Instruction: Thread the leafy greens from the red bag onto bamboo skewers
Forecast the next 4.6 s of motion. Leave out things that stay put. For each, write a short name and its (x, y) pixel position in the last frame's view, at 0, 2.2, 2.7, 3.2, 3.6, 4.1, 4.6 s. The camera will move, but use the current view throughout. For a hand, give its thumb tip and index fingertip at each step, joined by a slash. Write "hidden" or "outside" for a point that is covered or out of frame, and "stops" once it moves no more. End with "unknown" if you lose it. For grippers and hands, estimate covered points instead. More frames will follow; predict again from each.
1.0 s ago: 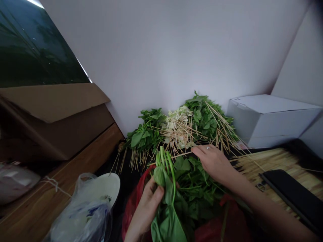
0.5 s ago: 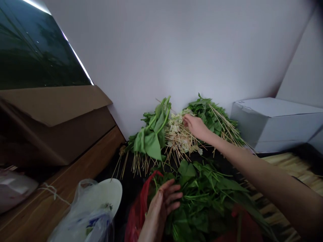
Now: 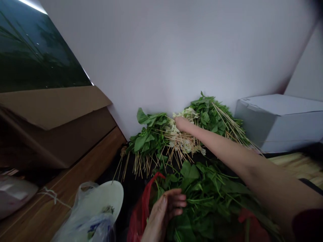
bamboo skewer: hidden hidden hidden (265, 166) (248, 167) (223, 189) (230, 184)
long green stem: hidden hidden hidden hidden hidden (194, 198) (192, 189)

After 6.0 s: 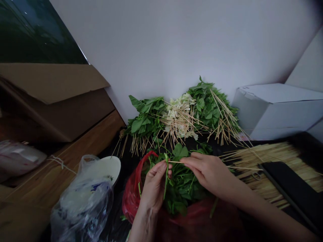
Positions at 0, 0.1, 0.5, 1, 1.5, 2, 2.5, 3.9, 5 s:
bamboo skewer: (197, 165) (197, 166) (194, 156) (211, 138) (209, 138) (209, 138) (209, 137) (183, 192) (190, 166)
long green stem: (166, 176) (168, 177) (173, 165) (185, 140) (184, 140) (185, 140) (186, 139) (174, 209) (179, 188)
large green leaf: hidden hidden hidden hidden hidden (164, 196) (137, 229) hidden hidden
leafy green sprig: hidden hidden hidden hidden hidden hidden hidden (184, 173) (166, 176)
left hand: (168, 164)/(168, 162) (171, 166)/(170, 165) (166, 162)/(170, 160) (174, 166)/(177, 162) (170, 159)/(172, 157) (159, 159)/(160, 156) (130, 204)/(132, 200) (182, 179)/(182, 172) (162, 167)/(160, 162)
right hand: (189, 163)/(182, 166) (188, 164)/(181, 168) (191, 156)/(187, 160) (208, 138)/(201, 138) (207, 139)/(200, 139) (208, 139)/(202, 139) (209, 138)/(202, 138) (185, 193)/(184, 200) (192, 166)/(190, 173)

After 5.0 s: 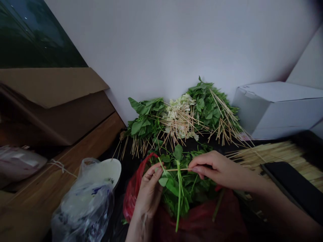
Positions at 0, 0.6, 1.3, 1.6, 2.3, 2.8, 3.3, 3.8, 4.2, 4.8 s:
bamboo skewer: (191, 169) (189, 167) (194, 154) (203, 141) (201, 145) (200, 142) (195, 148) (194, 150) (186, 167) (185, 168)
long green stem: (180, 192) (177, 187) (176, 161) (183, 147) (181, 152) (181, 140) (176, 142) (172, 156) (172, 186) (171, 184)
leafy green sprig: (167, 179) (166, 179) (173, 156) (182, 138) (179, 142) (182, 132) (178, 134) (170, 145) hidden hidden
thin green stem: hidden hidden hidden hidden (169, 169) (168, 163) (188, 168) (182, 171) (158, 177) (159, 171)
left hand: (162, 170)/(161, 165) (162, 169)/(162, 167) (160, 167)/(162, 163) (171, 182)/(169, 184) (165, 175)/(162, 170) (162, 173)/(158, 171) (179, 184)/(177, 183) (179, 181)/(179, 179) (158, 173)/(158, 166) (158, 172)/(159, 167)
right hand: (192, 168)/(191, 175) (190, 167)/(188, 175) (195, 155)/(189, 157) (205, 142)/(198, 143) (203, 146)/(195, 147) (200, 144)/(195, 147) (192, 149)/(190, 152) (193, 154)/(189, 156) (188, 167)/(185, 172) (186, 169)/(183, 175)

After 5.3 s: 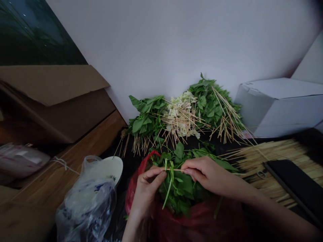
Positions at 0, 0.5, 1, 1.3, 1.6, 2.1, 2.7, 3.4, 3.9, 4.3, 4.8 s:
bamboo skewer: (186, 171) (186, 168) (197, 147) (198, 146) (195, 155) (189, 169) (188, 168) (186, 171) (201, 145) (205, 140) (209, 142)
long green stem: (170, 184) (172, 177) (177, 153) (177, 153) (176, 167) (175, 184) (173, 181) (173, 178) (183, 148) (188, 141) (192, 143)
thin green stem: (166, 169) (165, 171) (170, 151) (170, 151) (169, 159) (171, 176) (170, 173) hidden hidden hidden hidden
narrow-leaved green sprig: hidden hidden (162, 184) (164, 198) (154, 192) (158, 190) (159, 191) (165, 192) (177, 160) (178, 159) (178, 166)
broad-leaved green sprig: hidden hidden hidden hidden hidden hidden hidden hidden (164, 183) (156, 170) (159, 170)
left hand: (166, 173)/(165, 171) (169, 174)/(171, 166) (165, 182)/(164, 185) (166, 176)/(164, 168) (160, 169)/(161, 167) (159, 168)/(159, 165) (161, 170)/(161, 168) (166, 173)/(166, 171) (166, 188)/(168, 180) (152, 166)/(153, 167) (159, 169)/(148, 156)
right hand: (186, 170)/(183, 177) (187, 168)/(182, 173) (198, 148)/(193, 150) (198, 148)/(193, 149) (197, 155)/(191, 159) (192, 169)/(188, 175) (189, 168)/(187, 175) (187, 171)/(183, 178) (201, 145)/(196, 149) (204, 142)/(199, 146) (208, 143)/(204, 148)

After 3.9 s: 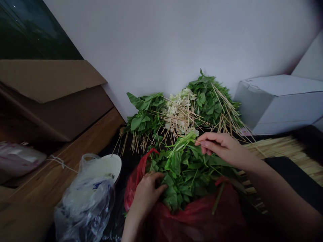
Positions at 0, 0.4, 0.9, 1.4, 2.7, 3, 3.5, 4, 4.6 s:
bamboo skewer: (200, 143) (203, 138) (207, 139) (191, 164) (188, 166) (187, 166) (187, 166) (185, 168) (210, 157)
long green stem: (182, 145) (186, 138) (191, 140) (178, 171) hidden hidden hidden hidden hidden
narrow-leaved green sprig: (175, 158) (177, 156) (176, 163) (171, 190) (170, 195) (170, 196) (170, 197) (169, 200) hidden
broad-leaved green sprig: (163, 180) (154, 168) (158, 167) (163, 171) (166, 174) (166, 176) (166, 176) (168, 179) (198, 186)
left hand: (165, 185)/(167, 177) (150, 164)/(151, 165) (157, 167)/(147, 154) (160, 168)/(158, 158) (160, 167)/(158, 167) (159, 168)/(157, 165) (159, 168)/(158, 166) (163, 170)/(161, 169) (148, 166)/(148, 165)
right hand: (200, 143)/(195, 146) (203, 139)/(198, 143) (207, 140)/(202, 146) (191, 164)/(188, 170) (187, 166)/(187, 173) (188, 166)/(186, 173) (187, 166)/(186, 174) (186, 169)/(182, 176) (208, 158)/(207, 165)

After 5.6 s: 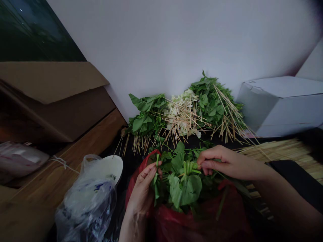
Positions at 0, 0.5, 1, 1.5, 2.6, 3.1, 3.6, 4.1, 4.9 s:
bamboo skewer: (202, 166) (192, 168) (191, 169) (189, 171) (193, 136) (178, 96) (173, 100) stops
broad-leaved green sprig: (189, 188) (175, 185) (175, 186) (175, 188) (159, 151) (159, 96) hidden hidden hidden
small green sprig: (156, 176) (162, 174) (163, 176) (165, 179) (150, 144) hidden hidden hidden hidden
bamboo skewer: hidden hidden hidden hidden hidden hidden hidden (245, 147) (202, 152)
left hand: (157, 168)/(158, 163) (161, 170)/(161, 166) (163, 171)/(162, 168) (166, 173)/(165, 171) (135, 167)/(158, 162) (148, 172)/(165, 173) (175, 185)/(178, 183) (186, 197)/(184, 193) (154, 184)/(157, 180)
right hand: (199, 165)/(200, 173) (191, 167)/(190, 176) (190, 169)/(189, 176) (189, 171)/(187, 179) (196, 139)/(192, 144) (176, 101)/(177, 100) (214, 111)/(207, 113) (229, 154)/(227, 156) (198, 153)/(189, 151)

